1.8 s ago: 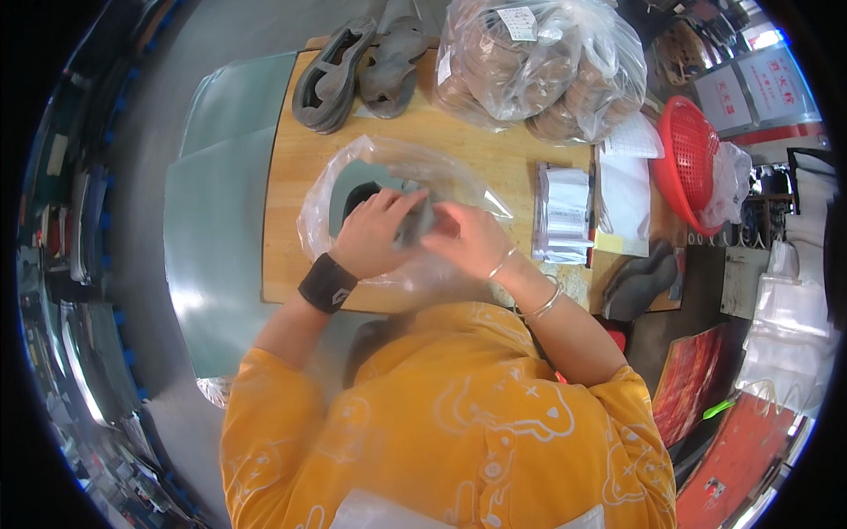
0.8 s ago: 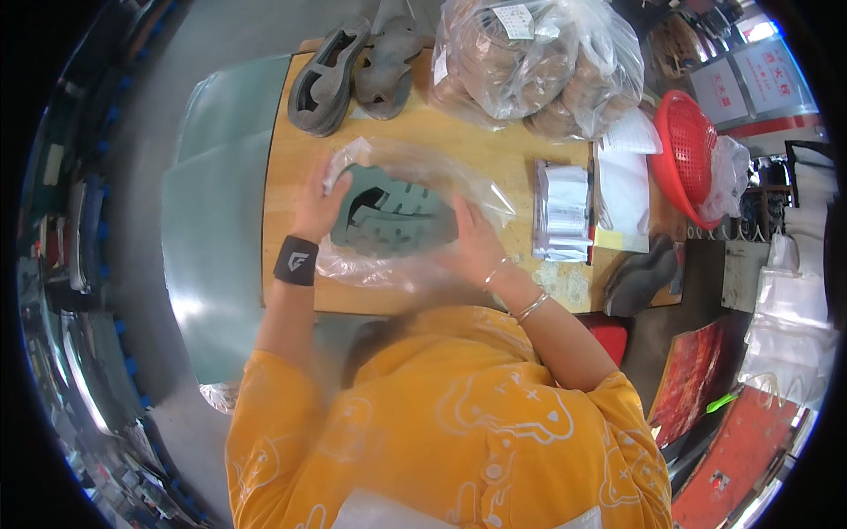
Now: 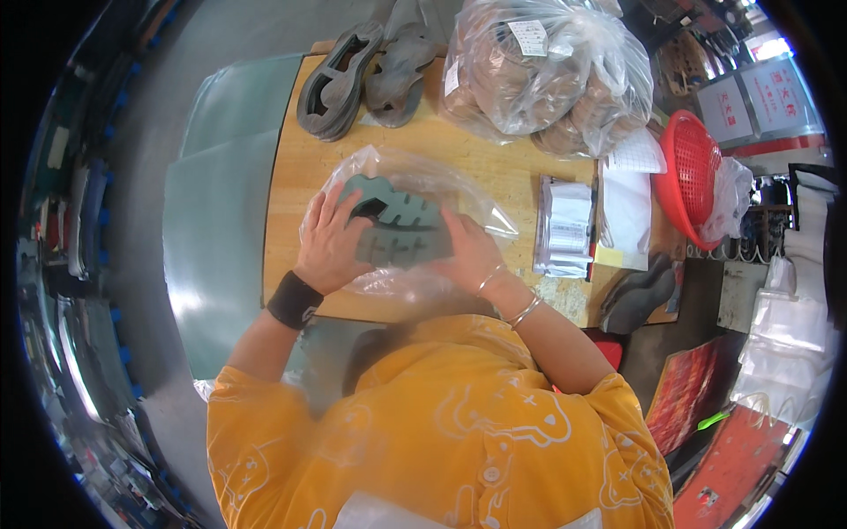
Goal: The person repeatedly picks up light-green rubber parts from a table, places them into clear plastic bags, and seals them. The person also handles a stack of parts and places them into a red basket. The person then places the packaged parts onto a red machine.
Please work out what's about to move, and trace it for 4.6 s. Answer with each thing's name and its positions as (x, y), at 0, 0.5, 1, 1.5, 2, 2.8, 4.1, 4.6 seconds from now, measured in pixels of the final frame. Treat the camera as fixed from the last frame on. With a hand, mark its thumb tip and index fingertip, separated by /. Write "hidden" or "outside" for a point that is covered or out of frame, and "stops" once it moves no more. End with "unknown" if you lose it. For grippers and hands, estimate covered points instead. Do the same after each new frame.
stack of green shoe-upper cutouts: (394, 225) (415, 232) (432, 229) (430, 231) (407, 229) (400, 236) (392, 229) (396, 240)
left hand: (370, 267)/(370, 219) (375, 268)/(371, 212) (400, 226)/(403, 215) (362, 211)/(354, 174) (375, 248)/(379, 220) (363, 256)/(383, 207) (355, 208)/(346, 175) (367, 199)/(361, 153)
right hand: (435, 264)/(446, 209) (439, 260)/(450, 214) (447, 246)/(444, 212) (454, 226)/(451, 213) (450, 218)/(443, 194) (452, 254)/(461, 199) (454, 255)/(455, 217) (449, 250)/(450, 209)

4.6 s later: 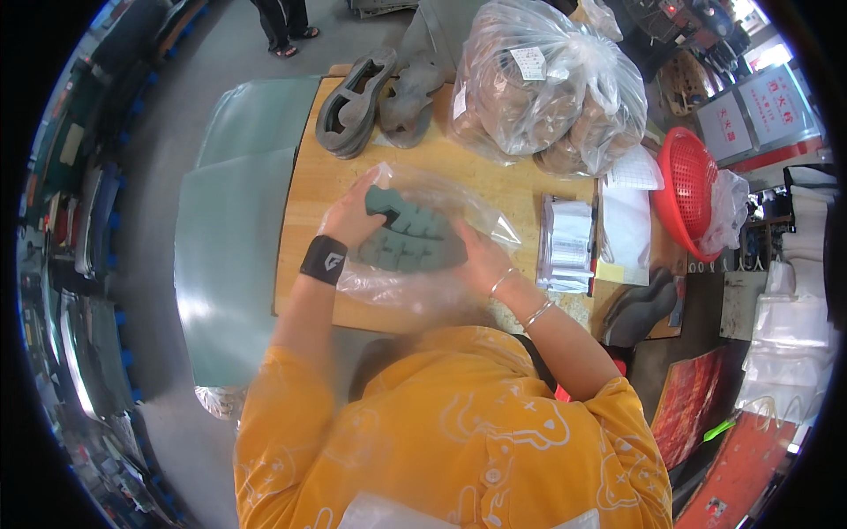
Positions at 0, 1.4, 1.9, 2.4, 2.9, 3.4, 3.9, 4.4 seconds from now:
stack of green shoe-upper cutouts: (410, 234) (408, 238) (415, 236) (411, 235) (411, 235) (411, 235) (417, 228) (581, 362)
clear plastic bag: (420, 241) (420, 241) (420, 241) (408, 248) (415, 247) (409, 200) (400, 169) (496, 300)
left hand: (380, 212)/(376, 169) (358, 247)/(356, 231) (364, 264)/(361, 263) (370, 279)/(361, 279) (340, 229)/(326, 185) (346, 176)/(353, 126) (324, 78)/(322, 66) (228, 240)/(238, 216)
right hand: (456, 263)/(457, 224) (454, 295)/(457, 286) (442, 269)/(449, 263) (432, 285)/(439, 281) (454, 260)/(464, 252) (458, 209)/(458, 187) (487, 128)/(489, 140) (621, 212)/(603, 185)

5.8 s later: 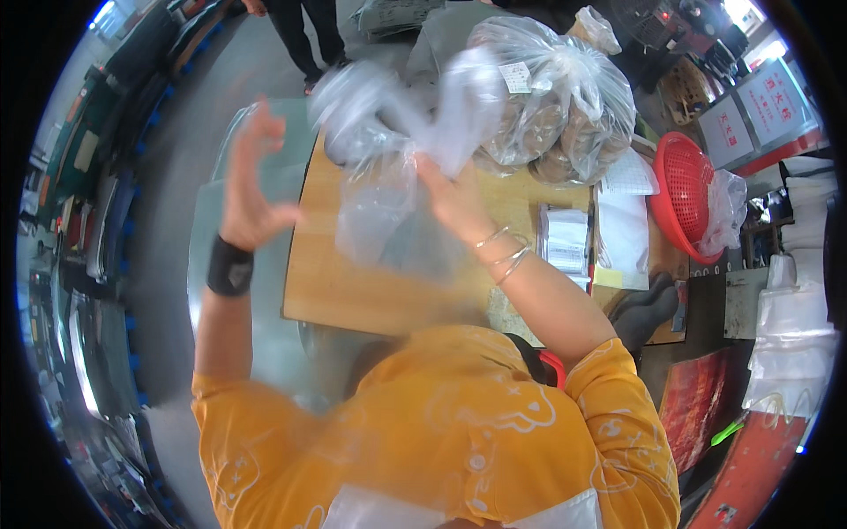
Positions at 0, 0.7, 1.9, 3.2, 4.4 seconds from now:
stack of green shoe-upper cutouts: (417, 242) (476, 210) (456, 152) hidden hidden
clear plastic bag: (397, 185) (385, 239) (373, 165) hidden hidden
left hand: (322, 205)/(280, 107) (422, 232)/(431, 229) (401, 134)/(417, 144) outside (647, 509)/(660, 502)
right hand: (414, 156)/(408, 151) (401, 257)/(396, 209) (412, 214)/(448, 193) unknown

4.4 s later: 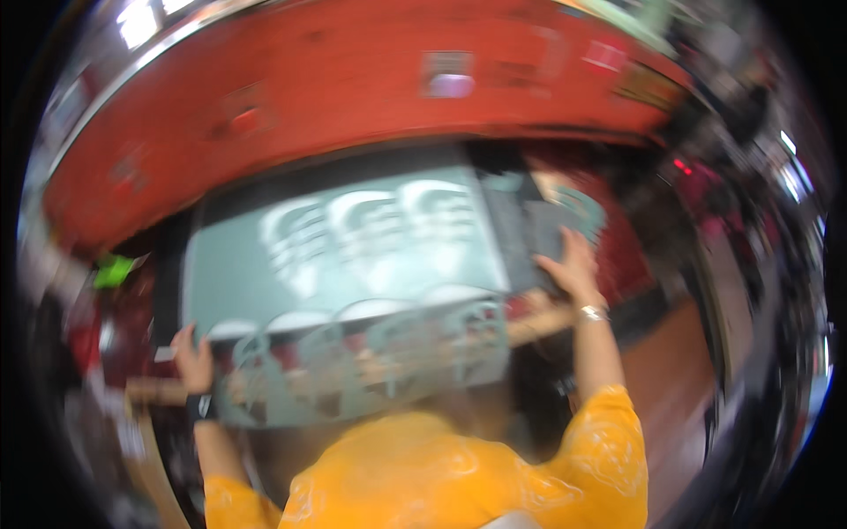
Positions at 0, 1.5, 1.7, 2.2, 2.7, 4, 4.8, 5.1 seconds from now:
gray cutting die: (545, 238) (224, 253) (226, 248) (226, 248) hidden hidden (218, 241) (221, 235)
large green sheet with cut holes: (344, 284) (351, 290) (357, 293) (358, 260) stops
green slotted scrap piece: (580, 209) (580, 209) (580, 209) (572, 210) (588, 298) hidden hidden hidden
small curved green scrap: (503, 183) (503, 183) (503, 183) (503, 183) (487, 165) hidden hidden hidden
left hand: (203, 342)/(192, 324) (231, 332)/(216, 314) (224, 335)/(213, 316) (251, 286)/(243, 260) (482, 172)/(475, 159) (548, 393)/(579, 386) (226, 304)/(222, 295) (231, 303)/(228, 300)
right hand: (541, 261)/(564, 228) (233, 280)/(236, 242) (369, 237)/(383, 208) (560, 244)/(590, 231) (581, 310)/(584, 296) (536, 485)/(527, 480) (237, 270)/(236, 223) (232, 266)/(231, 223)

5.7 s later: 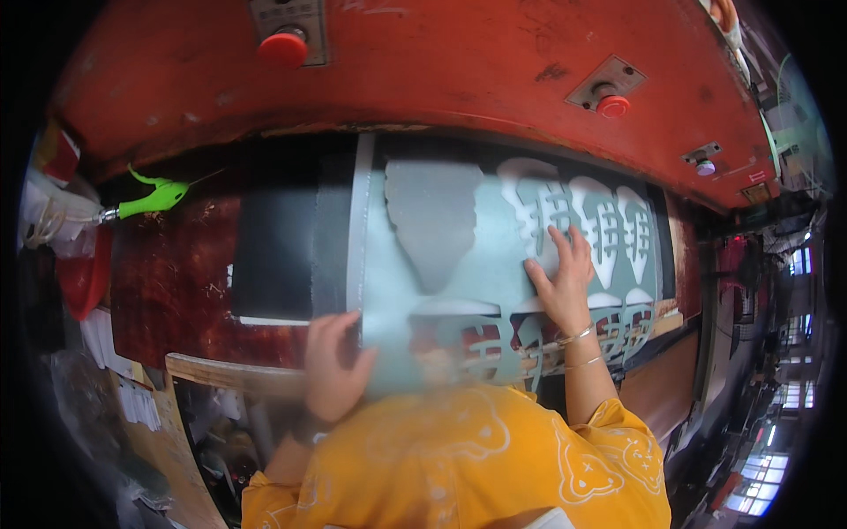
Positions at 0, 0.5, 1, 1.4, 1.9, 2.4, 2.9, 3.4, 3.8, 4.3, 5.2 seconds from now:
gray cutting die: (434, 218) (434, 218) (434, 218) (434, 218) (434, 218) (445, 271) (595, 290) (599, 280) (602, 282) (597, 285) (607, 317)
large green sheet with cut holes: (496, 271) (492, 277) (492, 267) (498, 265) (508, 293) (518, 330) (518, 330) (518, 330) (518, 330) (527, 348) (531, 357)
bright green air gun: (155, 197) (155, 197) (155, 197) (155, 197) (155, 197) (155, 197) (155, 197) (107, 238) hidden hidden hidden
small bunch of green shoe-upper cutouts: hidden hidden hidden hidden hidden hidden (438, 286) (438, 286) (438, 286) (438, 286) (438, 316)
dark red sliding press table: (410, 271) (467, 260) (463, 238) (466, 249) (460, 279) (453, 356) stops
left hand: (373, 348)/(363, 314) (361, 285)/(362, 262) (375, 238)/(373, 220) (374, 238)/(371, 220) (371, 311)/(364, 277) (369, 311)/(373, 272) (229, 281)/(186, 260) (87, 259)/(101, 211) unknown
right hand: (524, 260)/(544, 222) (700, 167)/(715, 185) (553, 287)/(556, 258) (527, 301)/(541, 267) (549, 265)/(561, 223) (415, 332)/(430, 272) (585, 321)/(595, 278) (580, 322)/(593, 287) (573, 321)/(588, 288) (575, 316)/(587, 282) (494, 350)/(498, 328)

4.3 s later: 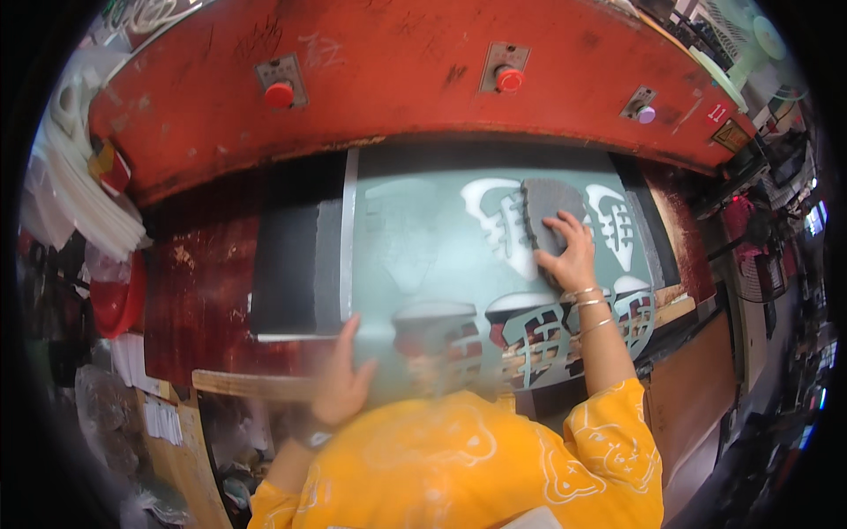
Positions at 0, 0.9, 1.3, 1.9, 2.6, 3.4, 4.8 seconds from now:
gray cutting die: (553, 222) (555, 238) (555, 238) (555, 238) (555, 238) (601, 220) (518, 220)
small bunch of green shoe-upper cutouts: (404, 231) (405, 255) (384, 216) (353, 189) (248, 282) stops
left hand: (367, 355)/(355, 317) (424, 324)/(435, 292) (347, 188)/(361, 193) (279, 180)/(297, 176) (303, 301)/(294, 283) (535, 311)/(560, 279) (358, 313)/(339, 278)
right hand: (541, 255)/(548, 224) (463, 286)/(462, 265) (453, 272)/(459, 254) (444, 270)/(453, 274) (478, 280)/(479, 258) (598, 226)/(590, 194) (632, 253)/(647, 241)

